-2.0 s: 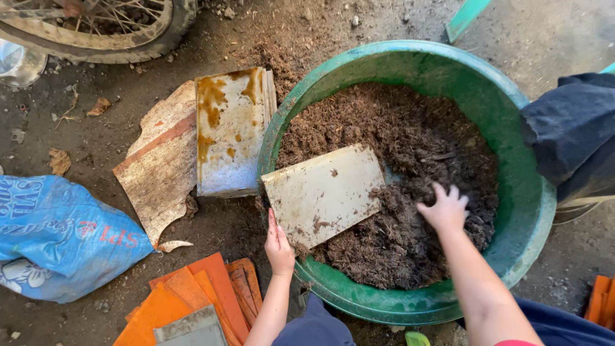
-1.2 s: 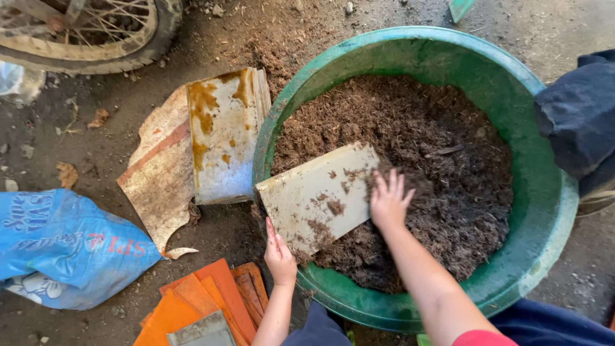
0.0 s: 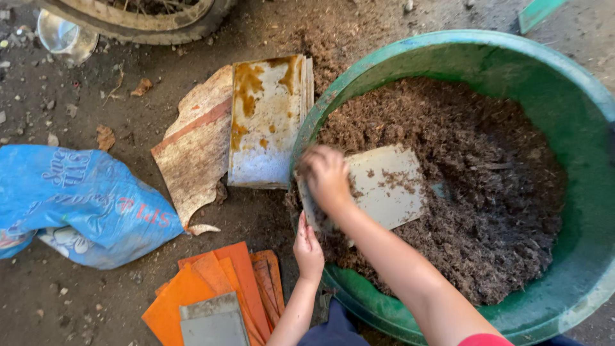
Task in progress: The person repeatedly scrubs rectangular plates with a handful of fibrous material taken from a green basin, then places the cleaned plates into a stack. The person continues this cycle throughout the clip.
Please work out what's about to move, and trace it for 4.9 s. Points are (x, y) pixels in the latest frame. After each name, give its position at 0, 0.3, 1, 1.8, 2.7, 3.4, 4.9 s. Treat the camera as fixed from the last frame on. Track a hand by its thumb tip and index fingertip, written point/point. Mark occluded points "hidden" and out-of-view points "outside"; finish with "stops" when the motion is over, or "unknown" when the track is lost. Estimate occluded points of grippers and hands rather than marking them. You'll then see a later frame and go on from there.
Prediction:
pale rectangular plate: (365, 189) (355, 199) (357, 194) (363, 189) (354, 195) (305, 137) (170, 228)
handful of brown fibrous material: (309, 168) (363, 151) (338, 229) (344, 223) (433, 197) hidden hidden
left hand: (311, 227)/(303, 211) (309, 228)/(301, 213) (280, 233)/(299, 212) (278, 224)/(302, 207) (297, 221)/(304, 212) (238, 162)/(235, 132) (72, 290)/(66, 279)
right hand: (307, 172)/(307, 161) (356, 154)/(355, 150) (328, 252)/(321, 243) (342, 238)/(332, 225) (425, 195)/(434, 177) (417, 225)/(434, 207) (421, 217)/(430, 204)

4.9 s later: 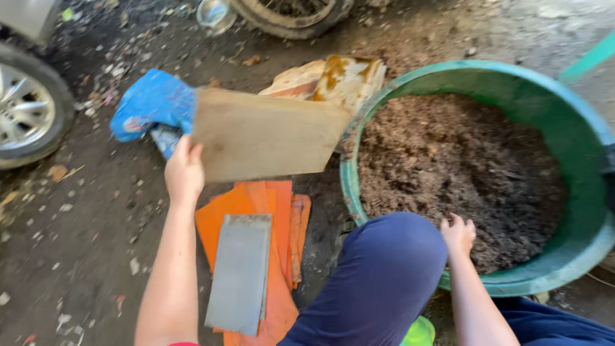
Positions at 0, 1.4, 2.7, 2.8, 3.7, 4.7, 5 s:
pale rectangular plate: (267, 135) (280, 210) stops
brown-stained rectangular plate: (346, 83) (344, 97) (343, 88) (335, 83) (397, 132) (390, 168) (387, 167)
handful of brown fibrous material: hidden hidden hidden hidden (394, 243) (405, 169) (419, 173)
left hand: (197, 149)/(197, 141) (305, 131)/(303, 135) (288, 116)/(291, 121) (269, 104)/(272, 105) (333, 94)/(335, 93) (330, 178)/(328, 176) (331, 181)/(329, 178)
right hand: (442, 213)/(452, 206) (359, 175)/(359, 166) (372, 243)/(378, 210) (377, 251)/(377, 211) (402, 255)/(395, 235) (401, 185)/(407, 168) (415, 177)/(414, 169)

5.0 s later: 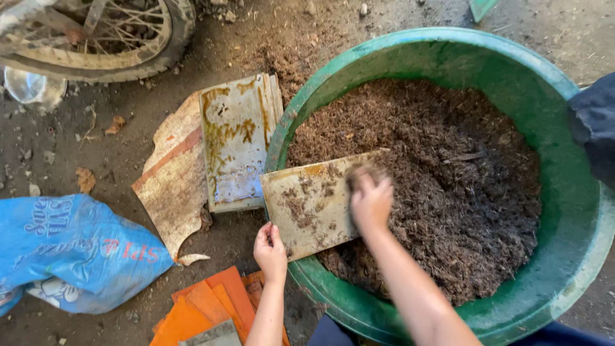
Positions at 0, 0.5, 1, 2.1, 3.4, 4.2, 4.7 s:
brown-stained rectangular plate: (325, 204) (321, 207) (324, 203) (328, 205) (322, 210) (336, 200) (339, 202)
handful of brown fibrous material: (362, 178) (356, 152) (280, 196) hidden (377, 156) (320, 203) (281, 172)
right hand: (361, 184)/(355, 176) (355, 157)/(353, 155) (285, 215)/(284, 204) (424, 125)/(441, 100) (371, 166)/(372, 151) (316, 214)/(313, 195) (285, 183)/(277, 172)

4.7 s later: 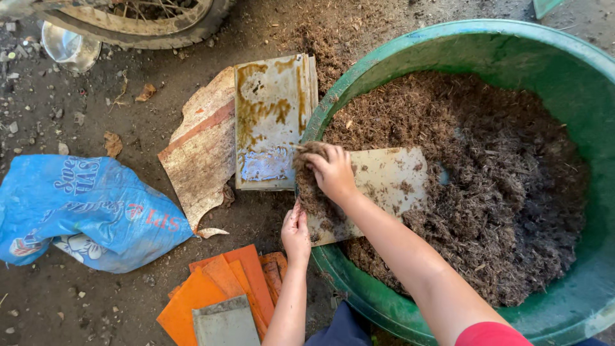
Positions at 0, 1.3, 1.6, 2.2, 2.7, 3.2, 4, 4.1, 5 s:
brown-stained rectangular plate: (363, 193) (358, 197) (357, 195) (357, 195) (351, 197) stops
handful of brown fibrous material: (310, 157) (369, 226) (319, 229) (337, 239) (414, 185) (412, 205) hidden hidden hidden
left hand: (303, 212)/(299, 200) (299, 213)/(297, 206) (297, 212)/(295, 206) (298, 211)/(295, 207) (296, 211)/(294, 206) (295, 209)/(292, 203) (295, 205)/(292, 200) (296, 202)/(292, 198) (302, 196)/(294, 190)
right hand: (313, 168)/(307, 156) (368, 231)/(363, 232) (329, 236)/(323, 231) (338, 253)/(330, 250) (399, 188)/(399, 185) (406, 210)/(407, 199) (460, 218)/(468, 189) (463, 210)/(467, 187) (420, 191)/(429, 171)

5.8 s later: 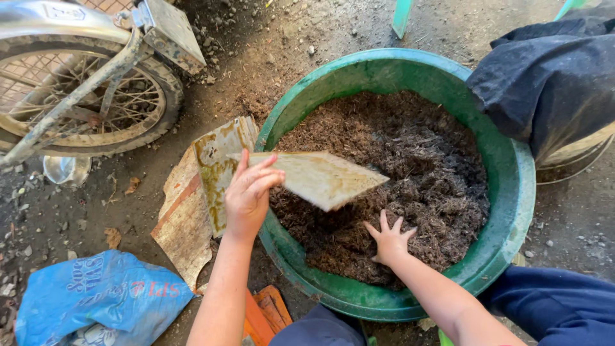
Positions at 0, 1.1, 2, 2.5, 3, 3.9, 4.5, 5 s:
brown-stained rectangular plate: (322, 177) (325, 206) (313, 210) (308, 215) (316, 208) (314, 206) (319, 201) (315, 195)
handful of brown fibrous material: hidden (326, 199) (356, 192) (346, 155) (280, 187) (370, 162) (424, 156) (312, 204)
left hand: (269, 178)/(278, 181) (286, 234)/(283, 229) (271, 235)/(270, 228) (275, 240)/(273, 233) (276, 241)/(270, 234) (277, 245)/(271, 236) (269, 227)/(273, 220) (271, 218)/(273, 205)
right hand: (373, 262)/(367, 223) (322, 210)/(327, 182) (345, 199)/(349, 185) (341, 162)/(340, 149) (286, 198)/(274, 180) (361, 172)/(361, 155) (409, 186)/(408, 156) (309, 235)/(300, 205)

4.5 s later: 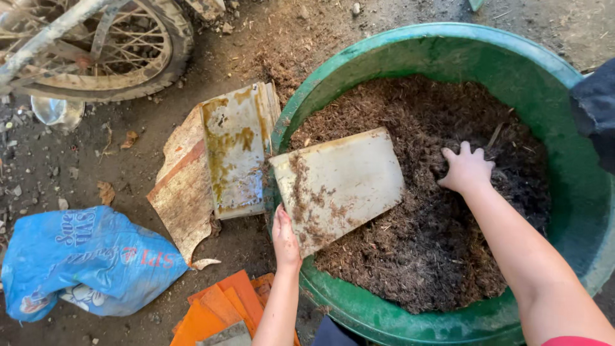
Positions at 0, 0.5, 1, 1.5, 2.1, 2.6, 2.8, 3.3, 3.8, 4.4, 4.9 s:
brown-stained rectangular plate: (337, 189) (337, 186) (343, 187) (341, 189) (352, 160) (341, 170) (345, 166) (345, 173) (345, 172) (345, 187) (340, 188)
handful of brown fibrous material: (465, 156) (334, 198) (313, 130) (318, 127) (341, 182) (375, 173) (324, 198) (325, 204) (326, 185) (412, 150) (374, 165)
left hand: (279, 211)/(283, 202) (284, 206)/(287, 188) (303, 205)/(302, 188) (300, 209)/(294, 194) (313, 162)/(320, 153) (300, 174)/(307, 165) (297, 182)/(306, 173) (293, 191)/(301, 184) (298, 189)/(305, 178) (300, 200)/(297, 188) (288, 202)/(285, 191)
right hand: (440, 186)/(445, 152) (325, 231)/(320, 197) (311, 152)/(303, 130) (319, 140)/(313, 128) (344, 188)/(339, 172) (366, 177)/(368, 165) (321, 214)/(316, 197) (321, 216)/(314, 200) (316, 198)/(320, 181) (399, 162)/(396, 142) (405, 168)/(409, 141)

